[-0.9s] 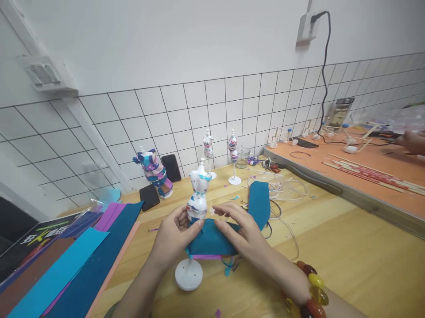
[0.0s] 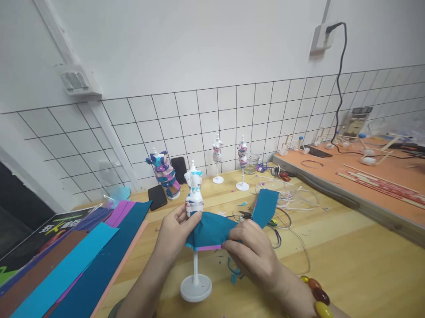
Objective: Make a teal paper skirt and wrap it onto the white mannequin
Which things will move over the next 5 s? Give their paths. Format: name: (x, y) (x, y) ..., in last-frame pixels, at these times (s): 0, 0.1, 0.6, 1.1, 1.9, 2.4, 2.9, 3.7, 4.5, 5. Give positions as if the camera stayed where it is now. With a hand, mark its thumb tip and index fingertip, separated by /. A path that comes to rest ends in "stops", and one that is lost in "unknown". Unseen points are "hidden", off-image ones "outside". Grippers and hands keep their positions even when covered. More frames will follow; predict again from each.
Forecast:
white mini mannequin with teal shoulder scraps: (195, 207) (193, 206) (201, 211) (213, 222) (216, 222) (212, 221) (214, 224) (216, 225) (219, 226) (213, 222)
teal paper skirt strip: (216, 230) (215, 228) (221, 243) (228, 261) (231, 263) (229, 260) (229, 263) (230, 264) (232, 264) (229, 258)
left hand: (203, 210)/(200, 202) (201, 209)/(200, 201) (205, 217)/(194, 194) (214, 233)/(215, 209) (219, 239)/(220, 210) (215, 235)/(213, 210) (215, 239)/(212, 210) (218, 241)/(219, 212) (220, 242)/(223, 212) (221, 230)/(222, 218)
right hand: (232, 245)/(222, 246) (231, 246)/(220, 247) (233, 226)/(224, 218) (220, 242)/(223, 244) (221, 237)/(224, 241) (223, 237)/(224, 243) (221, 244)/(220, 245) (220, 242)/(224, 241) (221, 243)/(226, 241) (221, 239)/(221, 235)

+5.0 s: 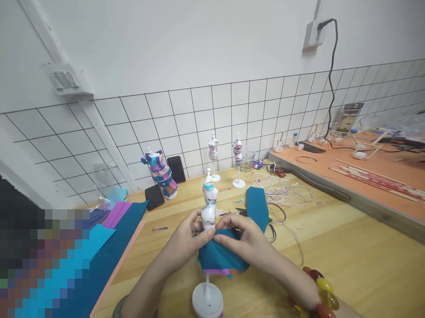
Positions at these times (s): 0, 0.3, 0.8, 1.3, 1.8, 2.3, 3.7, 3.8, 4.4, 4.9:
white mini mannequin with teal shoulder scraps: (209, 219) (201, 213) (198, 211) (197, 213) (208, 226) (209, 225) (215, 219) (215, 219) (214, 219) (213, 216)
teal paper skirt strip: (224, 254) (220, 237) (215, 230) (212, 230) (221, 259) (222, 258) (226, 250) stops
left hand: (216, 228)/(217, 215) (207, 217)/(208, 215) (204, 213)/(205, 216) (203, 219)/(205, 210) (212, 236)/(221, 215) (213, 235)/(218, 207) (214, 232)/(214, 208) (214, 231)/(214, 208) (213, 232)/(212, 209) (211, 228)/(209, 206)
right hand: (216, 236)/(217, 232) (217, 253)/(214, 228) (212, 260)/(205, 262) (211, 266)/(206, 255) (214, 238)/(217, 241) (215, 239)/(216, 239) (219, 230)/(220, 228) (219, 230)/(220, 228) (219, 233)/(224, 233) (220, 233)/(217, 236)

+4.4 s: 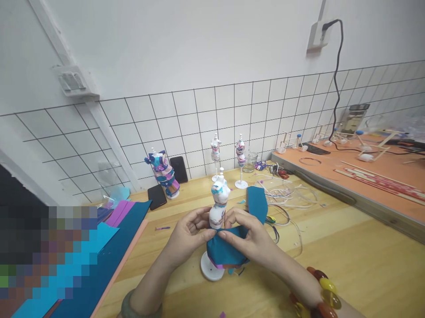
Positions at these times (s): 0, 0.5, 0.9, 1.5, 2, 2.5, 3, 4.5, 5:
white mini mannequin with teal shoulder scraps: (217, 219) (215, 216) (217, 217) (217, 216) (217, 216) (218, 215) (215, 215) (196, 204) (190, 201)
teal paper skirt strip: (228, 251) (227, 249) (227, 249) (227, 249) (227, 246) (228, 244) (225, 244) (212, 229) (211, 225)
left hand: (216, 232)/(214, 209) (214, 228)/(212, 207) (215, 231)/(213, 208) (215, 230)/(213, 207) (217, 231)/(215, 208) (219, 231)/(219, 207) (217, 226)/(214, 207) (197, 211)/(193, 201) (191, 207)/(187, 198)
right hand: (222, 233)/(227, 233) (222, 233)/(220, 235) (220, 234)/(218, 235) (221, 232)/(218, 234) (221, 231)/(222, 232) (223, 227)/(224, 229) (224, 226)/(222, 226) (226, 235)/(220, 239) (233, 230)/(228, 234)

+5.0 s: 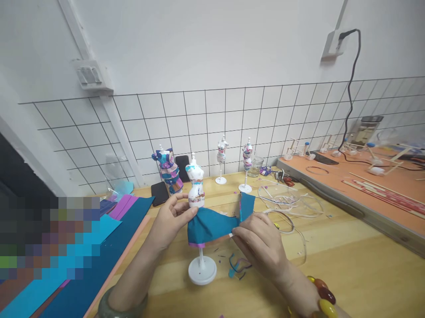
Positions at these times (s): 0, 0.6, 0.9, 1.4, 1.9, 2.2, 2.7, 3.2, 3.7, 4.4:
white mini mannequin with teal shoulder scraps: (197, 200) (210, 211) (220, 220) (223, 220) stops
teal paper skirt strip: (216, 225) (220, 243) (228, 255) (231, 254) (232, 252) (232, 252) (232, 253) (233, 253) (231, 251) (231, 249)
left hand: (198, 206)/(193, 197) (207, 222)/(206, 206) (216, 232)/(217, 213) (220, 228)/(221, 211) (221, 231)/(221, 211) (220, 230)/(222, 210) (220, 231)/(220, 211) (220, 232)/(220, 211) (220, 229)/(220, 210) (222, 228)/(220, 209)
right hand: (238, 233)/(233, 236) (233, 231)/(230, 226) (227, 231)/(232, 234) (225, 232)/(227, 234) (226, 231)/(227, 233) (226, 231)/(227, 234) (228, 232)/(228, 236) (226, 234)/(224, 236) (226, 231)/(227, 232) (226, 230)/(227, 228)

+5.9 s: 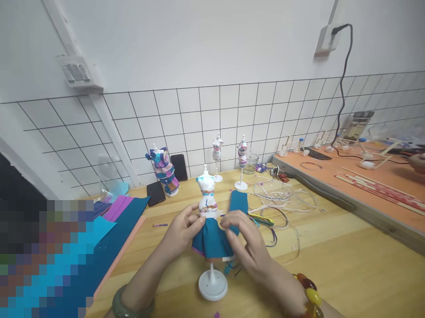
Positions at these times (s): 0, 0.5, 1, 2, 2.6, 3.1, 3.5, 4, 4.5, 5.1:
white mini mannequin with teal shoulder scraps: (208, 209) (215, 213) (215, 214) (215, 213) (216, 215) (218, 214) (217, 214) (215, 215) (207, 209) (179, 195)
teal paper skirt strip: (216, 239) (224, 246) (224, 248) (224, 247) (225, 247) (226, 245) (225, 246) (223, 246) (218, 240) (202, 229)
left hand: (207, 216)/(208, 205) (212, 223)/(216, 205) (213, 223)/(216, 203) (214, 225)/(214, 207) (216, 226)/(215, 207) (216, 226)/(216, 206) (218, 224)/(217, 209) (216, 225)/(218, 209) (206, 217)/(206, 202) (181, 204)/(176, 184)
right hand: (228, 232)/(220, 230) (219, 225)/(226, 232) (219, 227)/(224, 232) (220, 228)/(217, 228) (220, 227)/(218, 228) (221, 225)/(224, 224) (221, 224)/(228, 224) (219, 225)/(225, 225) (220, 229)/(219, 224) (219, 242)/(213, 219)

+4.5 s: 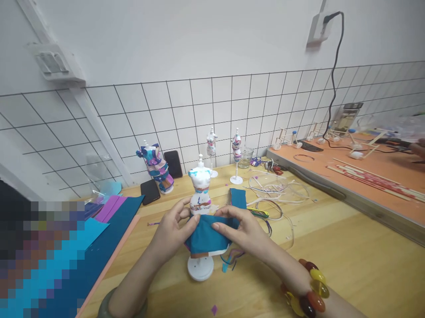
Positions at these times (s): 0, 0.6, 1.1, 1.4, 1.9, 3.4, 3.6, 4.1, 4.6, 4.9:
white mini mannequin with teal shoulder scraps: (201, 205) (170, 192) (166, 190) (185, 196) (207, 209) (211, 210) stops
teal paper skirt strip: (212, 236) (196, 226) (199, 216) (213, 213) (224, 237) (225, 242) stops
left hand: (200, 213)/(199, 198) (172, 202)/(168, 181) (164, 199)/(163, 179) (186, 204)/(184, 189) (208, 218)/(209, 197) (212, 220)/(208, 198) (214, 221)/(207, 197) (213, 220)/(208, 198) (212, 221)/(209, 197) (212, 223)/(211, 200)
right hand: (214, 224)/(214, 220) (214, 237)/(207, 214) (232, 202)/(228, 204) (238, 199)/(238, 194) (216, 217)/(220, 223) (217, 220)/(219, 226) (217, 221)/(219, 226) (217, 221)/(219, 226) (216, 226)/(212, 227) (215, 224)/(215, 224)

